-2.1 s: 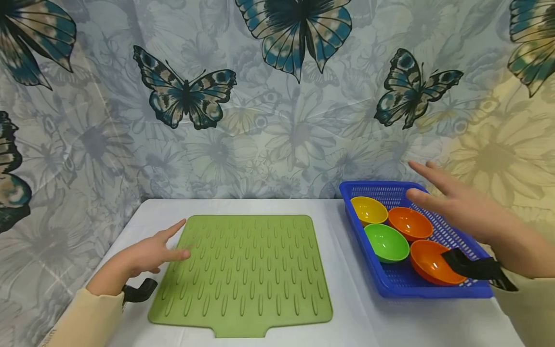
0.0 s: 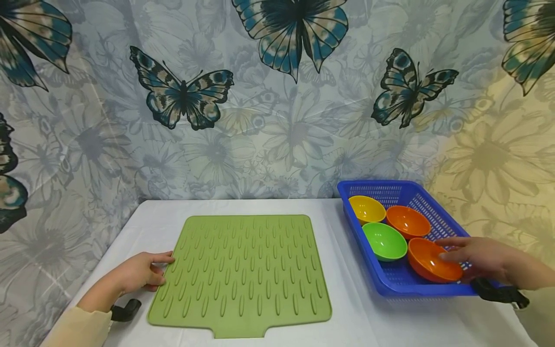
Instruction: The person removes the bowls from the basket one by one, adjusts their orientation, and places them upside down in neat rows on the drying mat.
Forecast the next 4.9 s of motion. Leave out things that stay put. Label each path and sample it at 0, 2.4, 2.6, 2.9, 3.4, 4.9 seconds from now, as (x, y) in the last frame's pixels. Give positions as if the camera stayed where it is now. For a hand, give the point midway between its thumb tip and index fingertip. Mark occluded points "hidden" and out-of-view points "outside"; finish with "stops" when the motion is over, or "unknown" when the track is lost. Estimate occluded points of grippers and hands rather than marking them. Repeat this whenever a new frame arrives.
orange bowl: (434, 260) hidden hidden hidden hidden (364, 234)

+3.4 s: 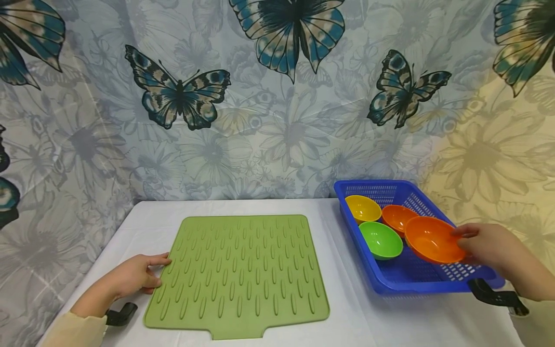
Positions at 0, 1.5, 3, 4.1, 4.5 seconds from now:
orange bowl: hidden (361, 233) (303, 239) (287, 244) (285, 243)
left hand: (172, 275) (172, 274) (259, 233) (281, 242) (280, 242)

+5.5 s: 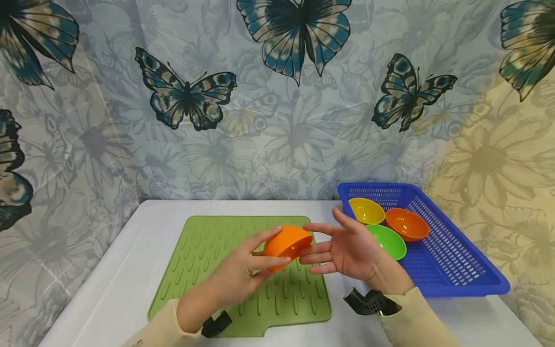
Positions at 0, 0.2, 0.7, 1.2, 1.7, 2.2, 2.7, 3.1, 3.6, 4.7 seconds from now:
orange bowl: (288, 246) (290, 248) (292, 262) (293, 267) (294, 271) (296, 263) (293, 258) (289, 257) (282, 254) (217, 224)
left hand: (289, 269) (287, 276) (286, 288) (291, 297) (292, 302) (301, 278) (295, 253) (292, 252) (281, 248) (214, 219)
right hand: (327, 219) (322, 225) (312, 241) (308, 245) (308, 249) (311, 243) (309, 243) (305, 245) (300, 249) (236, 220)

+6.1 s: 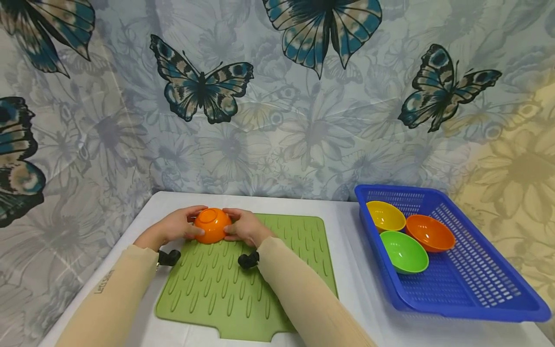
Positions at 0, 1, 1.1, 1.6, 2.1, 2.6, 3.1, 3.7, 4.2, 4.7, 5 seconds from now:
right hand: (228, 221) (246, 219) (248, 218) (264, 208) (294, 187) (335, 178) (399, 187) (444, 230) (432, 244) (424, 249) (420, 250)

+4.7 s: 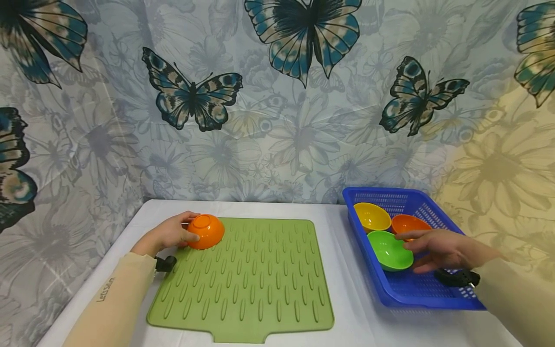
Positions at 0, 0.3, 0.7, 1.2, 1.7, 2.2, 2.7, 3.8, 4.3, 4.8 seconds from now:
green bowl: (390, 251) (390, 251) (390, 251) (390, 250) (395, 245) (406, 231) (385, 226) (311, 252) (302, 262) (304, 261)
right hand: (408, 246) (404, 247) (403, 250) (406, 253) (413, 247) (429, 232) (406, 227) (334, 249) (323, 260) (323, 259)

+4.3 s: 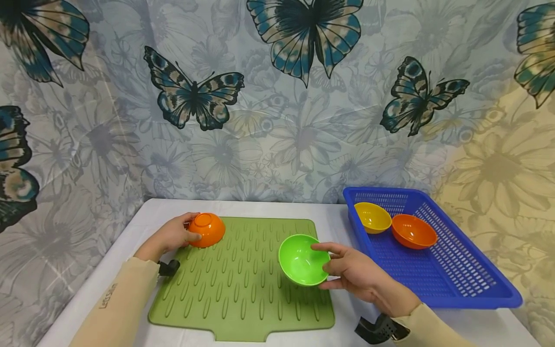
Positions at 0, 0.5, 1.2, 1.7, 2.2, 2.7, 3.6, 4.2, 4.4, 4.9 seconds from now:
green bowl: (304, 260) (305, 260) (300, 247) (293, 251) (290, 252) (289, 251) (280, 242) (285, 242) (289, 240) (295, 260)
left hand: (207, 226) (205, 218) (274, 246) (282, 250) (282, 250) (280, 250) (275, 245) (283, 255) (286, 266) (294, 287)
right hand: (324, 259) (324, 258) (321, 247) (314, 250) (311, 251) (308, 251) (335, 223) (328, 234) (328, 234) (325, 243)

